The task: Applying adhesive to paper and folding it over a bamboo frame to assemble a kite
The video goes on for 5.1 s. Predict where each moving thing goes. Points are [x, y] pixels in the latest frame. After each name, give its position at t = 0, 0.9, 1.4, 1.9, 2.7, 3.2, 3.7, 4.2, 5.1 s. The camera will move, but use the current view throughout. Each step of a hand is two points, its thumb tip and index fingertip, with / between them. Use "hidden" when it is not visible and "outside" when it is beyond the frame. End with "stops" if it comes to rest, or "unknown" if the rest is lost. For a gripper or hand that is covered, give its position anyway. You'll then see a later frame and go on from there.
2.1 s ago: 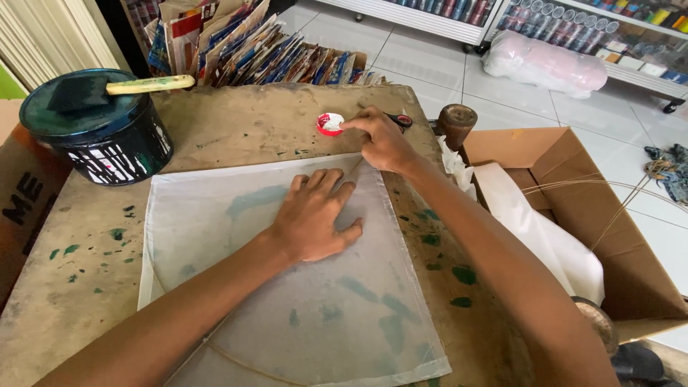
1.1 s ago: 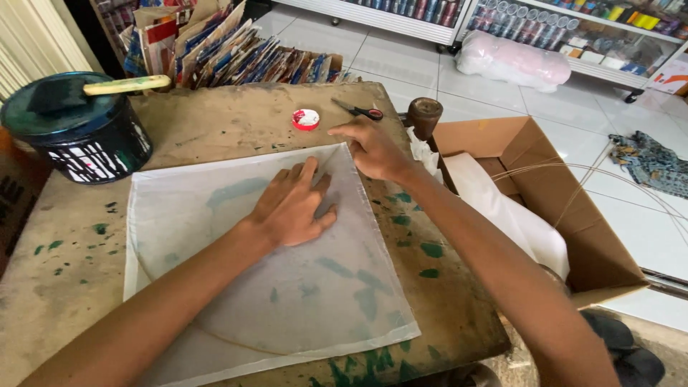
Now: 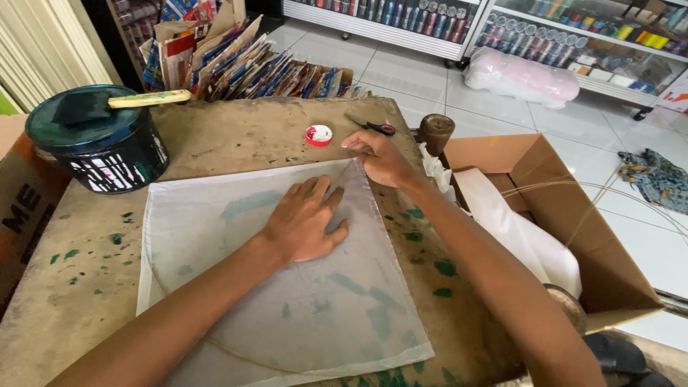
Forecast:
left hand: [347, 223]/[340, 193] [397, 310]/[384, 266] [401, 315]/[385, 269] [400, 314]/[385, 268] [403, 318]/[386, 267] [411, 359]/[387, 266] stops
right hand: [361, 156]/[343, 144] [450, 328]/[410, 306] [449, 336]/[411, 309] [453, 344]/[411, 316] [462, 352]/[419, 346] [470, 354]/[425, 351] [467, 347]/[425, 340] [467, 355]/[423, 338] [464, 365]/[422, 340]

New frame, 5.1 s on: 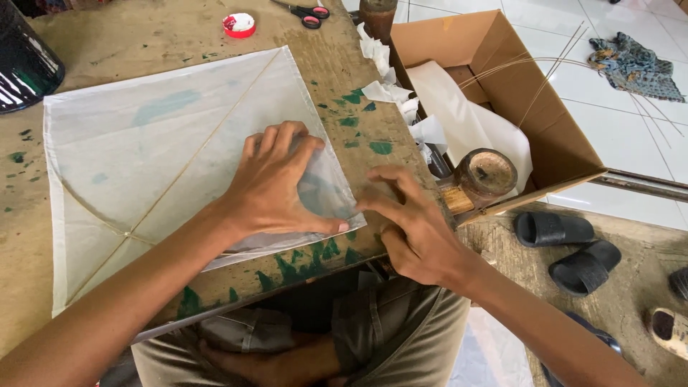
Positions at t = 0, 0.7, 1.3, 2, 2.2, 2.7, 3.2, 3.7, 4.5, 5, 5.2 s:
white paper kite with bamboo frame: [193, 154] [193, 154] [193, 154] [193, 154] [193, 154] [193, 154] [188, 154] [188, 163] [189, 152] [186, 144] [188, 141]
left hand: [345, 230]/[321, 150] [344, 231]/[320, 150] [342, 229]/[319, 150] [325, 187]/[305, 138] [251, 135]/[243, 118] [220, 65]/[221, 65] [231, 56]/[229, 62] [235, 68]/[233, 64] [239, 53]/[244, 45] [236, 48]/[241, 35] [246, 42]/[247, 35]
right hand: [394, 225]/[352, 207] [399, 233]/[364, 227] [392, 234]/[350, 208] [391, 181]/[379, 138] [351, 137]/[336, 99] [268, 49]/[247, 30] [265, 53]/[241, 35] [267, 57]/[244, 37] [266, 49]/[246, 25] [269, 40]/outside [270, 40]/outside

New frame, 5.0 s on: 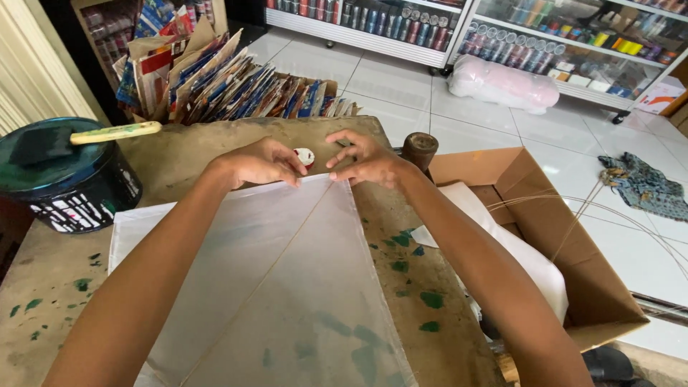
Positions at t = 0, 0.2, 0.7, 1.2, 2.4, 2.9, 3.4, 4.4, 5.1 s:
white paper kite with bamboo frame: [252, 292] [255, 292] [262, 284] [261, 285] [218, 319] [275, 346] [263, 353] [248, 340] [221, 347]
left hand: [302, 187]/[305, 173] [313, 185]/[311, 174] [338, 183]/[335, 159] [333, 174]/[339, 150] [275, 157]/[296, 117] [213, 229]/[227, 186] [203, 250]/[211, 215] [130, 287]/[143, 237] [90, 301]/[108, 249]
right hand: [330, 180]/[326, 141] [331, 181]/[329, 140] [340, 168]/[341, 127] [342, 157]/[347, 118] [318, 222]/[308, 142] [297, 241]/[259, 174] [276, 264]/[237, 203] [240, 252]/[193, 199] [166, 267]/[127, 214]

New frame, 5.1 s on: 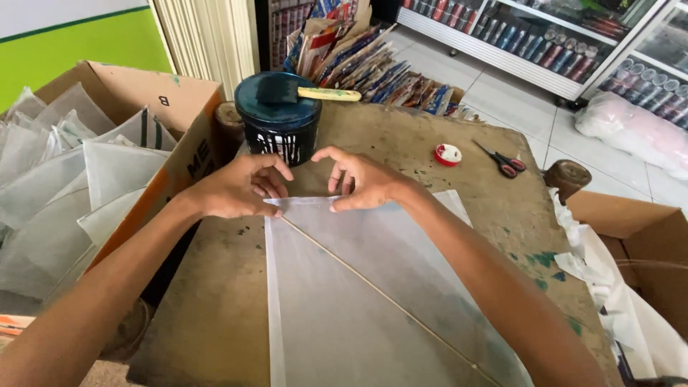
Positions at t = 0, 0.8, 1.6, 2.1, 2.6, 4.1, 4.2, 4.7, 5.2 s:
left hand: [281, 219]/[296, 184] [275, 220]/[285, 198] [264, 212]/[275, 198] [265, 211]/[274, 203] [264, 210]/[270, 206] [268, 210]/[269, 211] stops
right hand: [334, 211]/[313, 161] [317, 215]/[293, 169] [302, 210]/[282, 170] [305, 210]/[288, 174] [305, 210]/[291, 178] [316, 209]/[296, 187] stops

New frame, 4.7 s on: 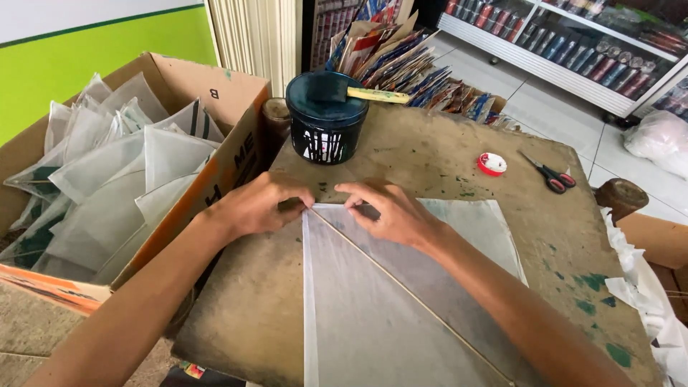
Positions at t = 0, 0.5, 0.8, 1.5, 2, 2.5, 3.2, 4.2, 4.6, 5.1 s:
left hand: [309, 206]/[309, 209] [307, 207]/[309, 210] [306, 206]/[308, 208] [304, 214]/[305, 212] [344, 225]/[353, 200] [366, 225]/[372, 210] [418, 214]/[415, 195] [443, 217]/[433, 201] [443, 207]/[432, 203] [435, 213]/[430, 207]
right hand: [352, 210]/[337, 190] [352, 210]/[335, 190] [352, 210]/[335, 191] [355, 212]/[337, 190] [387, 216]/[373, 169] [415, 217]/[400, 174] [455, 216]/[442, 175] [454, 202]/[441, 173] [460, 202]/[446, 179] [471, 207]/[453, 176]

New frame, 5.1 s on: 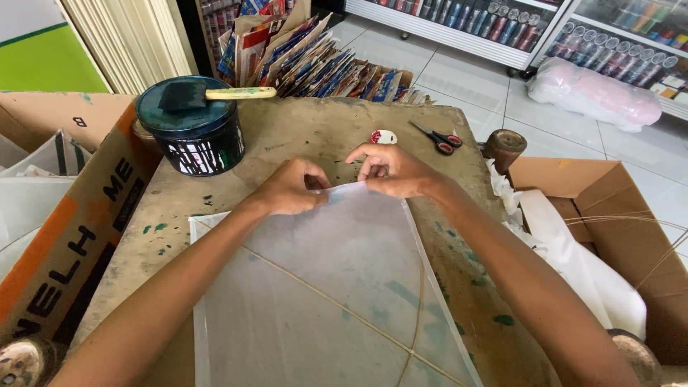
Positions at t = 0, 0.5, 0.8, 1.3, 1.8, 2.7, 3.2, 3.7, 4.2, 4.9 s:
left hand: [332, 201]/[329, 196] [325, 205]/[328, 194] [311, 212]/[319, 194] [267, 225]/[279, 200] [265, 228]/[278, 206] [266, 228]/[276, 202] [250, 236]/[260, 203] [232, 248]/[240, 210] [230, 247]/[229, 218] [230, 247]/[230, 225]
right hand: [368, 187]/[346, 159] [384, 195]/[363, 158] [386, 194]/[365, 161] [354, 205]/[331, 169] [383, 195]/[362, 166] [378, 201]/[354, 173] [328, 212]/[306, 177] [273, 219]/[249, 187] [269, 219]/[241, 190] [263, 223]/[240, 198]

